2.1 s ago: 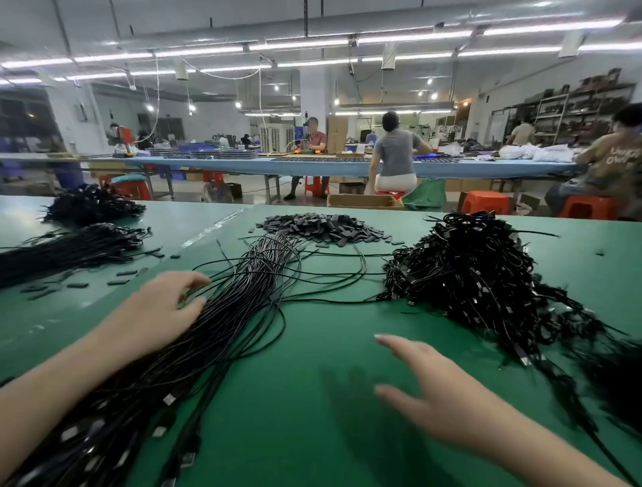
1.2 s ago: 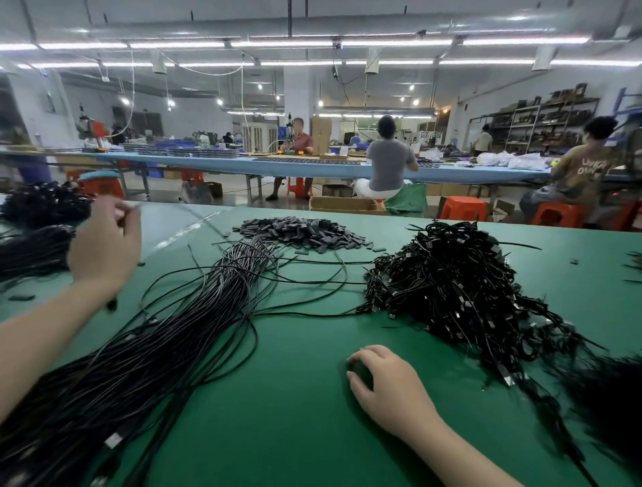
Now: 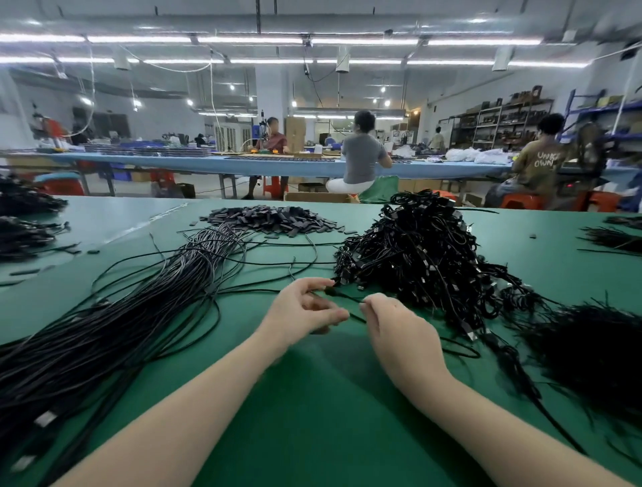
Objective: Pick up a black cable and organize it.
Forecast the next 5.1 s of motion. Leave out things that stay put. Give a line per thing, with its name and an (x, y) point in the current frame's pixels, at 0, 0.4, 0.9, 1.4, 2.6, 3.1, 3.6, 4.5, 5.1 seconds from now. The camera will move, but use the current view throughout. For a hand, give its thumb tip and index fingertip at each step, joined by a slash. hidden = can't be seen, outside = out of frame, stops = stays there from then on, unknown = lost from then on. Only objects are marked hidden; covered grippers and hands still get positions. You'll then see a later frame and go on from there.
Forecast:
black USB cable: (351, 304) (389, 322) (322, 305) (308, 255) (313, 252) (326, 290) (332, 294) (350, 322) (345, 326)
left hand: (349, 311)/(338, 287) (353, 275)/(383, 297) (322, 240)/(303, 272) (286, 197)/(327, 210) (306, 214)/(341, 229) (320, 234)/(328, 251) (325, 256)/(337, 272) (338, 321)/(350, 306) (343, 322)/(328, 325)
right hand: (362, 306)/(366, 310) (351, 306)/(340, 314) (330, 288)/(351, 312) (313, 257)/(306, 282) (327, 256)/(321, 282) (333, 273)/(327, 287) (337, 286)/(327, 303) (349, 322)/(359, 327) (353, 317)/(353, 315)

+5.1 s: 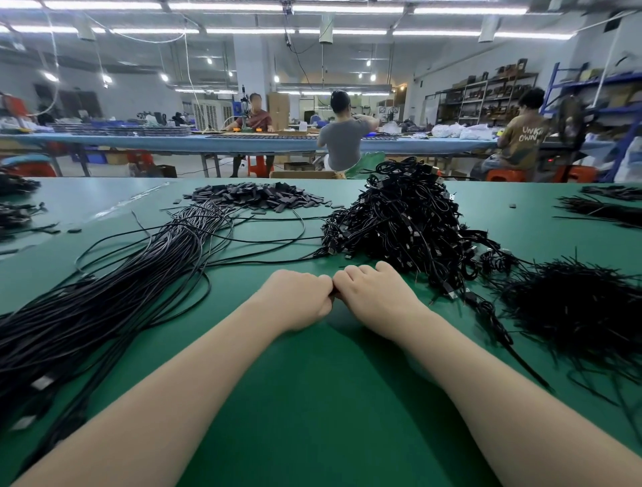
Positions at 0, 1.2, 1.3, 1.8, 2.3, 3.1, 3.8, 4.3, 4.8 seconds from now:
black USB cable: (333, 290) (299, 238) (305, 243) (325, 264) (332, 272) (330, 256) (331, 261) (333, 271) (330, 275)
black twist tie: hidden (344, 252) (342, 247) (339, 263) (328, 273) (337, 267) (335, 268) (340, 269) (344, 261)
left hand: (331, 287)/(317, 290) (297, 249)/(301, 268) (305, 253)/(304, 274) (327, 270)/(314, 284) (321, 280)/(321, 275) (331, 256)/(333, 275) (330, 259)/(334, 266) (338, 270)/(333, 284) (322, 266)/(353, 245)
right hand: (340, 281)/(340, 280) (347, 251)/(348, 252) (346, 246)/(343, 239) (342, 266)/(339, 263) (330, 275)/(331, 274) (339, 264)/(345, 271) (335, 270)/(337, 274) (355, 266)/(357, 273) (347, 266)/(347, 273)

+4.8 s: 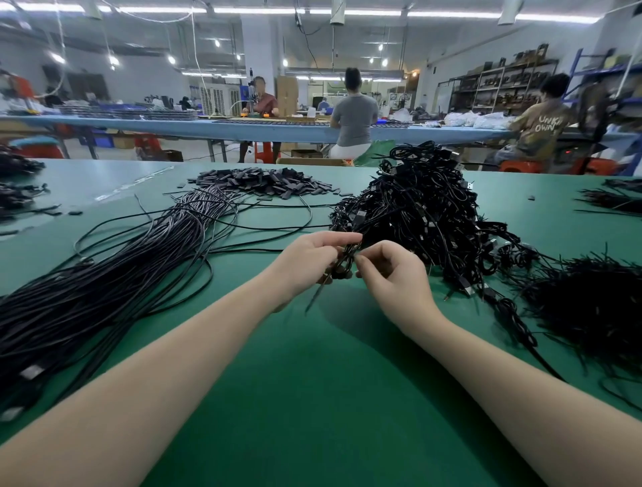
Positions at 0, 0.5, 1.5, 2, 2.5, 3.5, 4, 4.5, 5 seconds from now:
black USB cable: (340, 266) (347, 262) (333, 254) (332, 226) (411, 157) hidden hidden hidden hidden
left hand: (331, 256)/(365, 234) (356, 241)/(349, 237) (349, 256)/(350, 260) (324, 240)/(331, 235) (318, 260)/(333, 257) (323, 264)/(340, 262) (322, 256)/(330, 248) (118, 252)/(94, 251) (55, 262)/(36, 271)
right hand: (358, 256)/(358, 265) (370, 248)/(367, 255) (362, 251)/(357, 255) (346, 223)/(340, 219) (433, 160)/(412, 144) (439, 194)/(438, 163) (341, 247)/(341, 222) (342, 280)/(337, 280) (344, 282)/(337, 282)

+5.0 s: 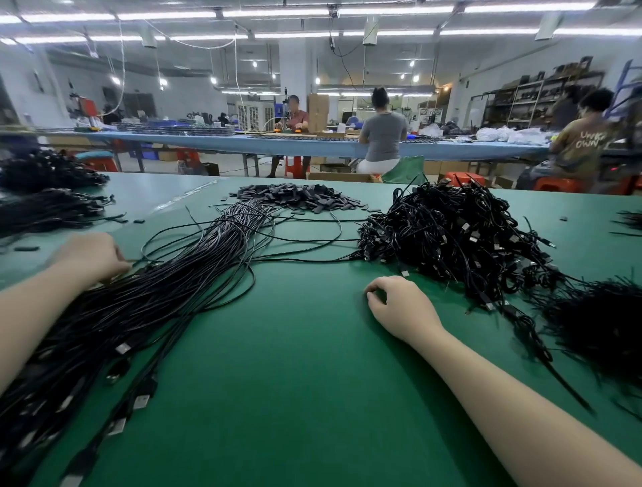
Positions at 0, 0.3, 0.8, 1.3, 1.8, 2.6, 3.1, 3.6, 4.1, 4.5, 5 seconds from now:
black USB cable: (138, 262) (182, 153) (370, 115) (402, 249) (381, 249) (366, 296) (335, 253) (336, 230) (338, 232) (360, 274) (366, 276)
left hand: (132, 263)/(119, 270) (168, 118)/(165, 130) (392, 113)/(391, 123) (372, 264)/(379, 256) (367, 245)/(361, 241) (368, 243)/(376, 282) (361, 217)/(361, 248) (340, 176)/(344, 195) (340, 194)/(349, 201) (372, 236)/(377, 254) (366, 238)/(378, 254)
right hand: (371, 292)/(365, 292) (371, 291)/(365, 292) (370, 262)/(397, 223) (451, 255)/(433, 245) (420, 267)/(424, 237) (395, 237)/(401, 261) (369, 244)/(392, 271) (369, 264)/(383, 286) (359, 271)/(345, 280) (367, 270)/(364, 274) (372, 255)/(359, 277)

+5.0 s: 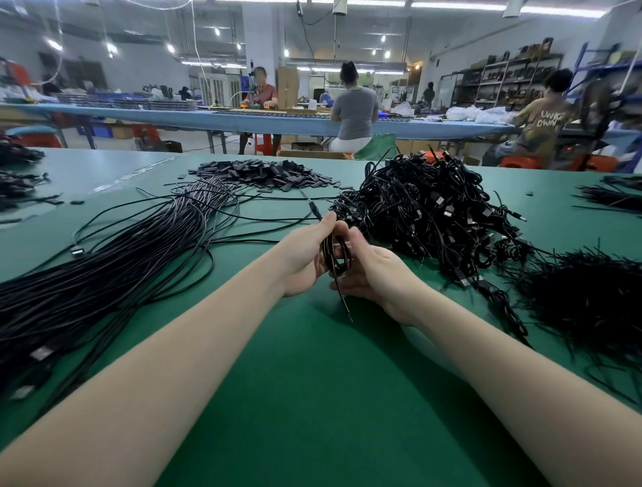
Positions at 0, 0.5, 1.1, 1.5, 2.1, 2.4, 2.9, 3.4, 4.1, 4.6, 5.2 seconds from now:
black USB cable: (336, 256) (341, 251) (365, 240) (360, 263) (338, 243) (339, 241) (340, 244) (342, 245) (343, 245) (334, 235) (338, 250)
bundled black cable: (502, 306) (502, 306) (502, 306) (506, 307) (514, 308) (537, 202) hidden hidden hidden hidden hidden
black twist tie: hidden hidden hidden hidden hidden hidden hidden hidden hidden (394, 211) (332, 242)
left hand: (335, 214)/(348, 231) (342, 223)/(354, 241) (333, 223)/(344, 226) (349, 270)/(340, 268) (331, 246)/(320, 262) (331, 248)/(320, 264) (333, 252)/(321, 266) (333, 252)/(320, 268) (333, 251)/(321, 267) (335, 243)/(337, 261) (342, 253)/(338, 255)
right hand: (342, 232)/(328, 257) (342, 257)/(353, 269) (366, 248)/(372, 268) (356, 267)/(368, 285) (491, 305)/(527, 301) (498, 212)/(524, 210) (458, 280)/(499, 271) (464, 294)/(490, 290) (543, 263)/(535, 271) (396, 212)/(396, 200) (335, 242)/(330, 235)

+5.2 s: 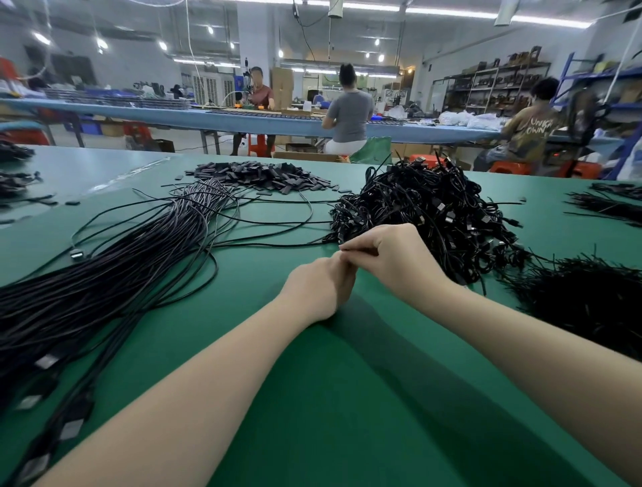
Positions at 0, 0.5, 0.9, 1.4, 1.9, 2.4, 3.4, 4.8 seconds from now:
black USB cable: (343, 256) (379, 256) (346, 238) (336, 241) (339, 253) (342, 257) (335, 258) (344, 256)
black twist tie: (340, 249) (367, 247) (354, 244) (346, 248) (349, 245) (353, 244) (347, 249) (358, 246)
left hand: (348, 260)/(343, 261) (367, 264)/(354, 267) (348, 242)/(352, 261) (337, 239)/(345, 248) (346, 241)/(360, 243) (347, 237)/(361, 245) (345, 247)/(351, 243) (341, 245)/(371, 240)
right hand: (343, 249)/(338, 242) (365, 248)/(374, 253) (356, 244)/(360, 249) (345, 250)/(344, 254) (346, 247)/(348, 256) (353, 246)/(355, 251) (346, 250)/(343, 266) (364, 249)/(356, 253)

